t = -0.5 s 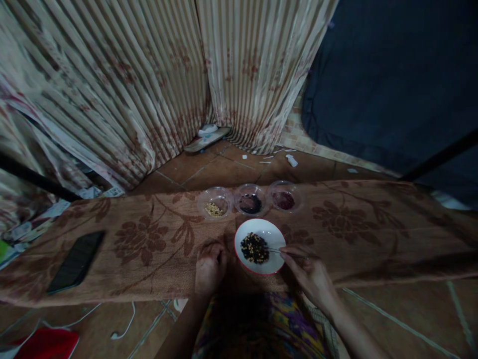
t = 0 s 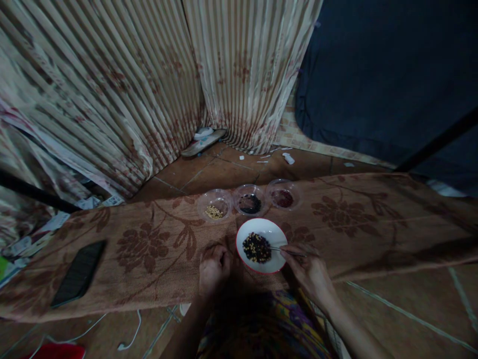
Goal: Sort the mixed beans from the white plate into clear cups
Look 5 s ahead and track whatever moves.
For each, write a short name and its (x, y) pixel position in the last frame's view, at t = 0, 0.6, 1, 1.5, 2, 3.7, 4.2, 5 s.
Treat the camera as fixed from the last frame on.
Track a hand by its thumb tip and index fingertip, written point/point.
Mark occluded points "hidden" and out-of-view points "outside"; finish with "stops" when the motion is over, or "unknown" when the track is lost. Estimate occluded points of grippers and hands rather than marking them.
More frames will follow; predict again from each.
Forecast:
metal tweezers: (285, 250) (285, 249) (285, 250) (284, 251) (284, 251) (275, 223) (256, 208) (282, 244)
right hand: (282, 251)/(279, 252) (284, 251)/(281, 252) (285, 251)/(281, 251) (284, 253)/(280, 252) (283, 255)/(280, 253) (269, 224)/(266, 222) (255, 210)/(252, 209) (282, 246)/(280, 245)

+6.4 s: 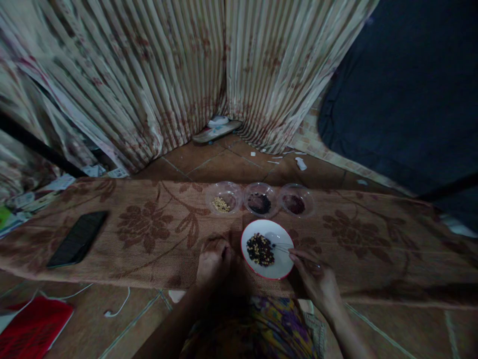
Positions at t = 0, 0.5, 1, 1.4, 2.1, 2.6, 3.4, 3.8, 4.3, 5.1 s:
metal tweezers: (293, 253) (293, 253) (301, 224) (302, 235) (286, 249) (287, 250) (290, 252) (289, 251) (304, 244) (296, 253)
right hand: (292, 257)/(288, 255) (293, 256)/(288, 255) (295, 225)/(290, 224) (296, 234)/(292, 232) (285, 250)/(280, 250) (285, 249)/(279, 250) (290, 253)/(285, 254) (288, 252)/(284, 252) (302, 243)/(296, 243) (296, 255)/(290, 252)

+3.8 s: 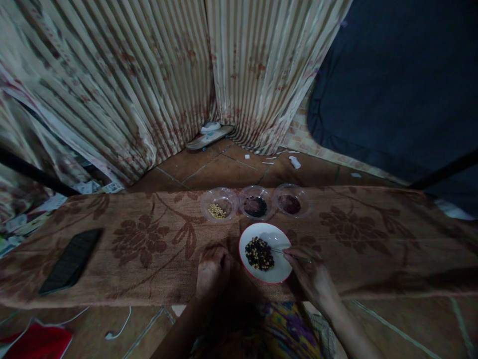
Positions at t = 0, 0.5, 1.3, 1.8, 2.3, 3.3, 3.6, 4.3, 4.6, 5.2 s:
metal tweezers: (288, 253) (301, 245) (294, 255) (286, 253) (285, 252) (286, 251) (286, 251) (286, 254) (286, 254) (289, 249)
right hand: (287, 255)/(283, 255) (299, 244)/(294, 244) (295, 257)/(289, 254) (285, 254)/(280, 254) (284, 252)/(279, 254) (288, 253)/(282, 254) (287, 253)/(282, 256) (286, 254)/(280, 257) (287, 255)/(280, 257) (289, 252)/(284, 253)

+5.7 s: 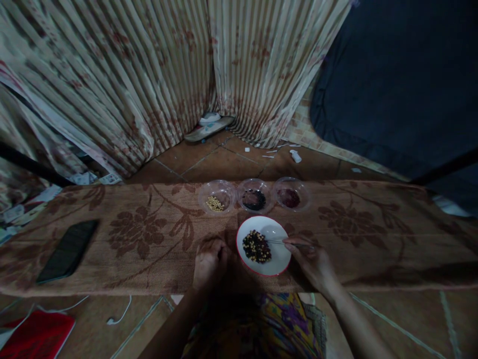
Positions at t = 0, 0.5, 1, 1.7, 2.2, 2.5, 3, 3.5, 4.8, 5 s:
metal tweezers: (287, 242) (310, 233) (312, 224) (281, 241) (281, 240) (280, 241) (280, 241) (280, 241) (287, 245) (285, 245)
right hand: (287, 244)/(283, 245) (308, 227)/(304, 226) (305, 223)/(300, 222) (281, 242)/(276, 242) (280, 242)/(276, 243) (279, 243)/(274, 244) (280, 243)/(275, 244) (280, 242)/(276, 242) (287, 248)/(282, 248) (284, 247)/(279, 248)

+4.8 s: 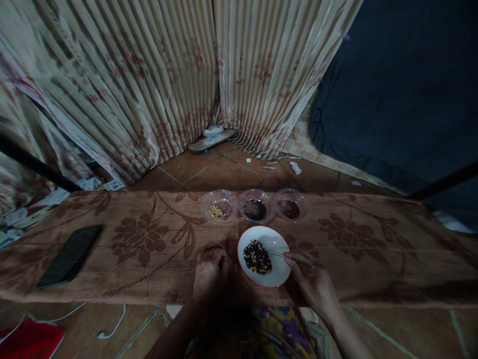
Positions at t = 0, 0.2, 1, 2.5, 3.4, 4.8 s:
metal tweezers: (288, 256) (285, 256) hidden (273, 262) (270, 257) (291, 258)

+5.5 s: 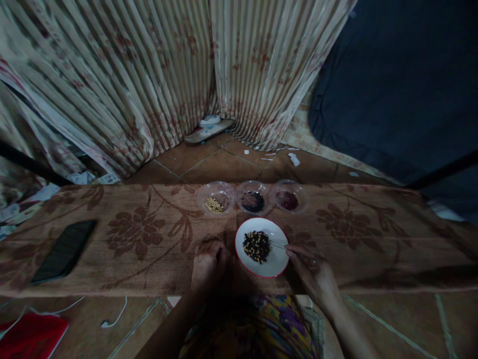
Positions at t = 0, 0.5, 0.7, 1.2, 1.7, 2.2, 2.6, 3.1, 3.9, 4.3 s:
metal tweezers: (289, 250) (288, 250) (289, 249) (292, 249) (291, 250) (287, 259) (282, 257) (286, 262) (286, 261) (293, 260)
right hand: (290, 253)/(285, 251) (288, 253)/(283, 251) (288, 253)/(283, 250) (291, 251)/(285, 249) (291, 252)/(287, 250) (288, 262)/(284, 260) (281, 258)/(278, 262) (285, 263)/(281, 266) (286, 262)/(281, 262) (293, 262)/(287, 262)

